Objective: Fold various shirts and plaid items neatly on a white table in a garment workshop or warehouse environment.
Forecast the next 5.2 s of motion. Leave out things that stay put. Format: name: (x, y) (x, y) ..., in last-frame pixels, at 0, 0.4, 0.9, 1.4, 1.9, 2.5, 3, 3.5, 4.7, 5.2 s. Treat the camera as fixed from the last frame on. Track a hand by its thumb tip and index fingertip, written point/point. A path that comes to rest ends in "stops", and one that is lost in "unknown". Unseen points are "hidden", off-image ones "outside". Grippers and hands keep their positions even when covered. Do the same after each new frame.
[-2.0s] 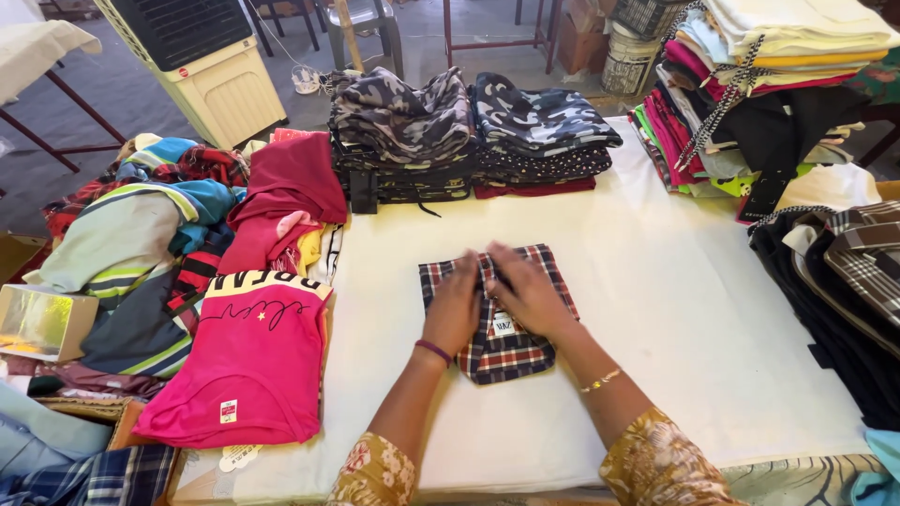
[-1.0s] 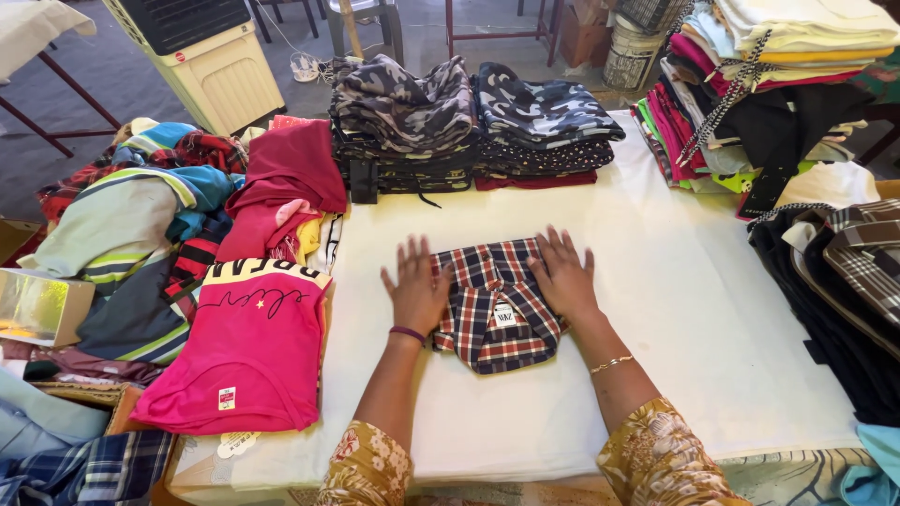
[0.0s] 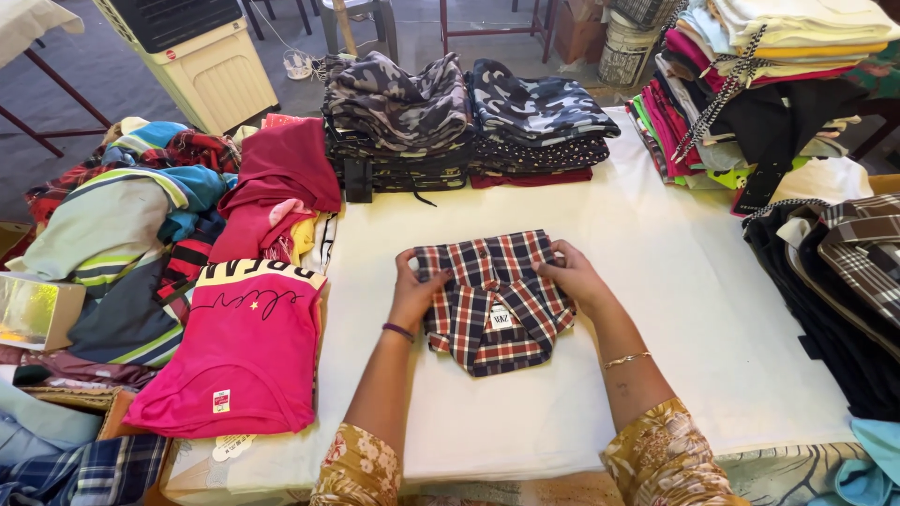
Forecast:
red, navy and white checked shirt: (494, 298) (485, 294) (524, 285) outside outside hidden hidden hidden outside outside
blue plaid long-sleeve shirt: (87, 475) (87, 475) (87, 475) (87, 475) (87, 475) (87, 475) outside hidden (485, 270) (485, 263)
left hand: (446, 272)/(421, 257) (437, 269)/(435, 259) (442, 270)/(431, 246) (442, 274)/(443, 255) (442, 277)/(441, 258) (494, 390)/(496, 354) outside unknown
right hand: (534, 264)/(541, 257) (525, 283)/(522, 259) (559, 286)/(564, 257) outside outside (705, 269)/(711, 250) (518, 289)/(514, 265) (521, 296)/(515, 273) (538, 279)/(549, 225) (545, 284)/(561, 236)

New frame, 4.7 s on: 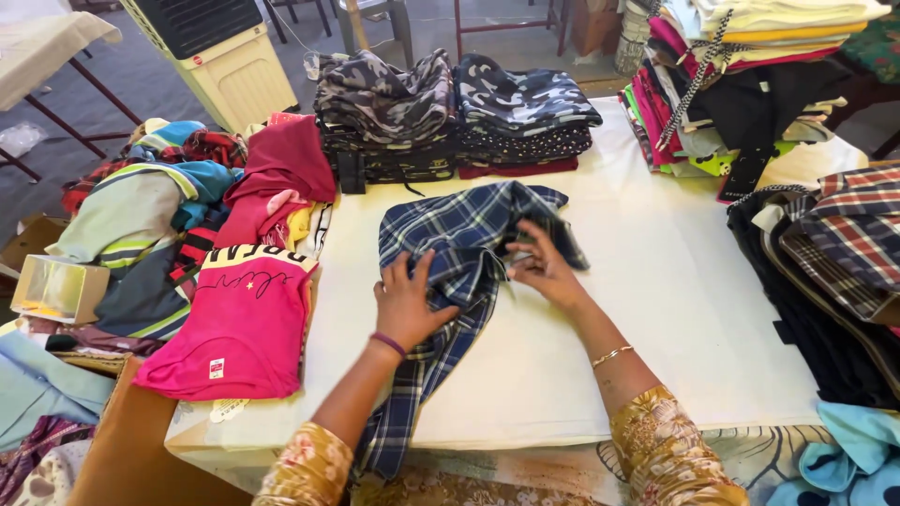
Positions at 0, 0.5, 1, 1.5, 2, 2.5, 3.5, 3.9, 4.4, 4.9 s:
blue plaid long-sleeve shirt: (453, 267) (450, 261) (345, 275) (477, 294) (496, 279) (500, 288) (490, 292) (489, 286) (478, 277) (456, 343)
left hand: (458, 310)/(429, 251) (380, 234)/(392, 210) (297, 225)/(300, 212) (384, 304)/(365, 280) (363, 266)/(356, 242) (384, 252)/(347, 234) (272, 200)/(280, 193) (356, 275)/(318, 247) (307, 229)/(308, 221) (281, 226)/(264, 219)
right hand: (510, 276)/(522, 224) (523, 282)/(537, 236) (502, 302)/(490, 272) (706, 227)/(706, 224) (650, 221)/(739, 201) (627, 253)/(672, 208) (625, 244)/(641, 228) (602, 252)/(612, 234) (641, 225)/(651, 218) (710, 318)/(731, 330)

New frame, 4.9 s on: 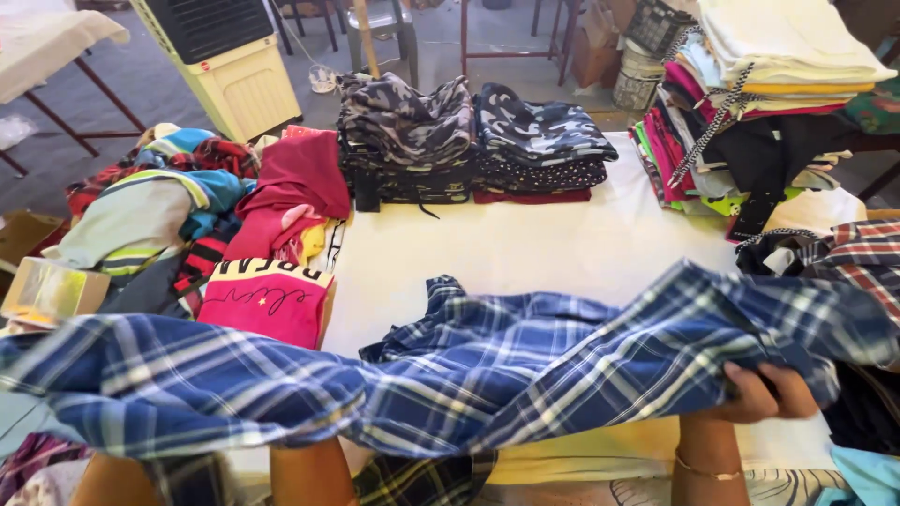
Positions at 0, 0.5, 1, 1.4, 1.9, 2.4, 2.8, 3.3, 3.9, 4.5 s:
blue plaid long-sleeve shirt: (471, 372) (517, 272) (528, 279) (522, 277) (540, 306) (531, 330) (524, 332) (518, 336) (495, 324) (487, 297)
left hand: (291, 238)/(273, 230) (368, 179)/(370, 174) (457, 476)/(448, 441) (412, 470)/(413, 462) (382, 433)/(376, 423) (302, 325)/(313, 325) (282, 315)/(275, 310) (351, 264)/(337, 256) (344, 260)/(338, 255) (348, 178)/(340, 177)
right hand: (723, 362)/(742, 374) (613, 246)/(643, 210) (607, 365)/(614, 349) (626, 347)/(621, 338) (740, 413)/(743, 403) (710, 451)/(691, 411) (719, 460)/(720, 442) (611, 271)/(610, 262) (574, 207)/(584, 201) (620, 178)/(631, 180)

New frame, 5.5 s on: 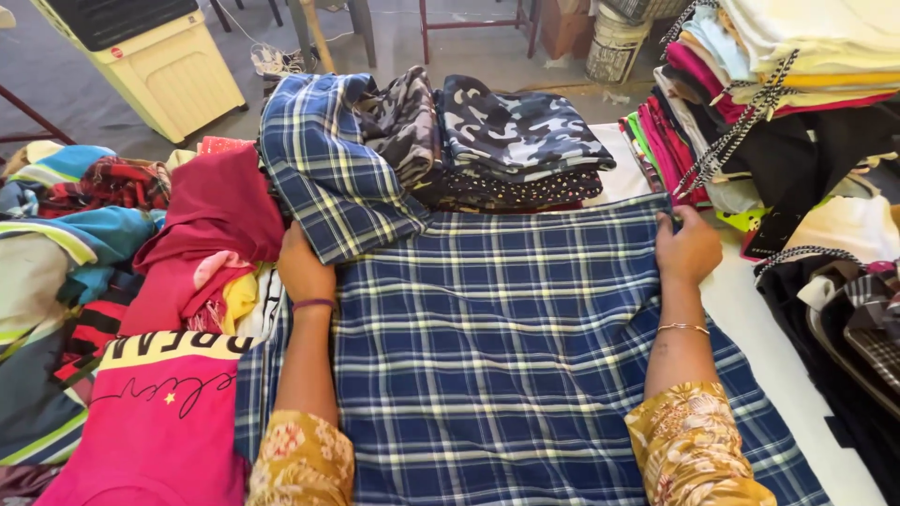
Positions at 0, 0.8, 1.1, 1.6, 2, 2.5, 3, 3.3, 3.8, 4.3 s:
blue plaid long-sleeve shirt: (492, 351) (512, 354) (509, 370) (525, 380) (527, 377) (527, 402) (534, 403) (534, 412) (526, 405) (529, 412)
left hand: (326, 239)/(309, 224) (350, 258)/(339, 247) (340, 288)/(319, 254) outside outside outside outside outside (269, 406)/(216, 386) (223, 410)/(212, 390)
right hand: (658, 214)/(675, 211) (671, 233)/(679, 222) (701, 337)/(733, 301) (804, 458)/(819, 463) outside outside outside outside (658, 428)/(668, 388) (655, 432)/(665, 390)

